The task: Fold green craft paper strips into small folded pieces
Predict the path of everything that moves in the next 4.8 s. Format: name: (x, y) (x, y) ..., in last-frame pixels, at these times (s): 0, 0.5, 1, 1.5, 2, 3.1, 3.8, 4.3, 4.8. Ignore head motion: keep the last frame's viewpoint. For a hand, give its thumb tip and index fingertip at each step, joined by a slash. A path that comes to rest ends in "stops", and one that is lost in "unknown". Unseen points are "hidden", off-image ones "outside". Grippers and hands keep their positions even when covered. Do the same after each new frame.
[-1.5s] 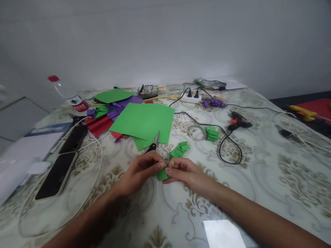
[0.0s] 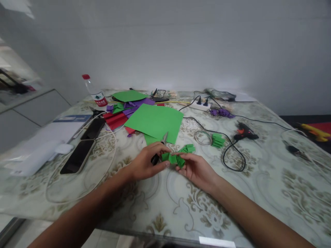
black-handled scissors: (161, 144) (161, 144) (160, 146) (162, 144) hidden (171, 157) stops
pleated green paper strip: (173, 159) (178, 161) (182, 153) (190, 144) (196, 137) (187, 143) stops
left hand: (168, 162)/(171, 153) (169, 164)/(170, 152) (157, 155)/(152, 152) (158, 152)/(155, 157) unknown
right hand: (179, 156)/(175, 154) (176, 159)/(178, 154) (181, 154)/(182, 149) (188, 144)/(192, 140) (196, 135)/(200, 133) (187, 143)/(191, 139) (189, 143)/(193, 139) stops

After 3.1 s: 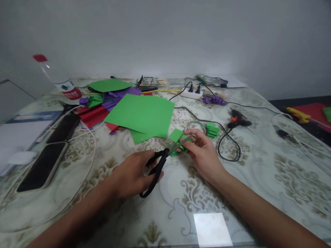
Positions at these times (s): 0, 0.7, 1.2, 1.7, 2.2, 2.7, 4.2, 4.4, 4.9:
left hand: (161, 172)/(152, 170) (158, 168)/(152, 169) (156, 166)/(151, 169) (157, 166)/(151, 170) (159, 166)/(151, 170) (159, 165)/(151, 171) (157, 165)/(151, 170) stops

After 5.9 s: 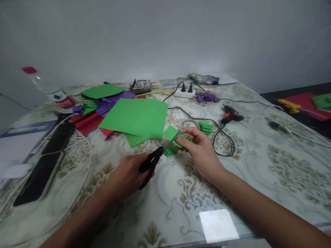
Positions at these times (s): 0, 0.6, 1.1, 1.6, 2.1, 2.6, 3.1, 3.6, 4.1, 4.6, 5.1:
black-handled scissors: (158, 154) (150, 146) (146, 146) stops
pleated green paper strip: (175, 137) (177, 143) (169, 147) (162, 166) (158, 166) (159, 172) (159, 171) (159, 171) (159, 171) (160, 174) (158, 165)
left hand: (150, 167)/(145, 171) (154, 158)/(142, 167) (140, 156)/(136, 153) (154, 164)/(159, 159) (153, 161)/(151, 161) (156, 162)/(156, 161) (156, 162)/(156, 161) (154, 162)/(158, 162) (152, 164)/(157, 165) (156, 166)/(157, 167) (154, 159)/(154, 160)
right hand: (175, 137)/(180, 134) (173, 138)/(176, 135) (167, 154)/(165, 141) (161, 166)/(156, 155) (159, 161)/(160, 158) (158, 165)/(161, 161) (161, 163)/(160, 159) (163, 163)/(161, 161) (161, 162)/(162, 159) (161, 164)/(160, 163) (156, 165)/(158, 159)

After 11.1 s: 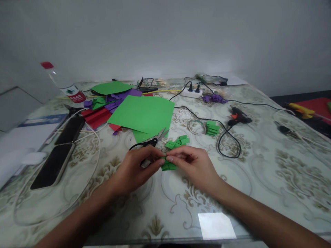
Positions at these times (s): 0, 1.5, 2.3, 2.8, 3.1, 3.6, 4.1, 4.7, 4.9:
black-handled scissors: (154, 142) (154, 142) (154, 142) (153, 143) (152, 144) (157, 140) (160, 147) (165, 150) (166, 150)
pleated green paper strip: (169, 164) (160, 156) (162, 154) (166, 145) (172, 138) (188, 124) (186, 123) (179, 131) (180, 131)
left hand: (163, 160)/(164, 159) (165, 159)/(163, 162) (160, 154)/(161, 152) (148, 150)/(147, 148) (148, 153)/(143, 152) (157, 154)/(149, 150) (155, 160)/(149, 154) (159, 164)/(155, 155) (160, 165)/(156, 155)
right hand: (166, 157)/(165, 156) (165, 158)/(167, 148) (166, 159)/(167, 148) (172, 148)/(172, 139) (179, 139)/(180, 132) (191, 126)/(195, 121) (191, 128)/(194, 120) (185, 136)/(187, 127) (185, 136)/(188, 128)

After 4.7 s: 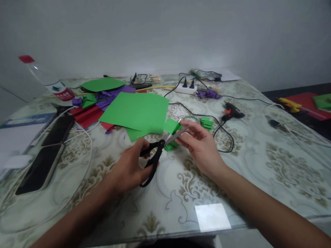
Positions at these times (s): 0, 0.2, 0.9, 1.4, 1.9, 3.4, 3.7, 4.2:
black-handled scissors: (159, 147) (160, 148) (161, 149) (161, 150) (161, 156) (161, 149) stops
pleated green paper strip: (173, 127) (173, 128) (174, 132) (175, 131) (176, 139) (178, 134) stops
left hand: (154, 161)/(149, 153) (154, 163)/(150, 153) (156, 164)/(151, 154) (161, 165)/(154, 157) (162, 171)/(155, 162) (155, 163)/(150, 158) stops
right hand: (178, 133)/(181, 124) (178, 133)/(181, 125) (179, 133)/(182, 127) (180, 133)/(183, 124) (179, 142)/(175, 127) (176, 139)/(183, 126) stops

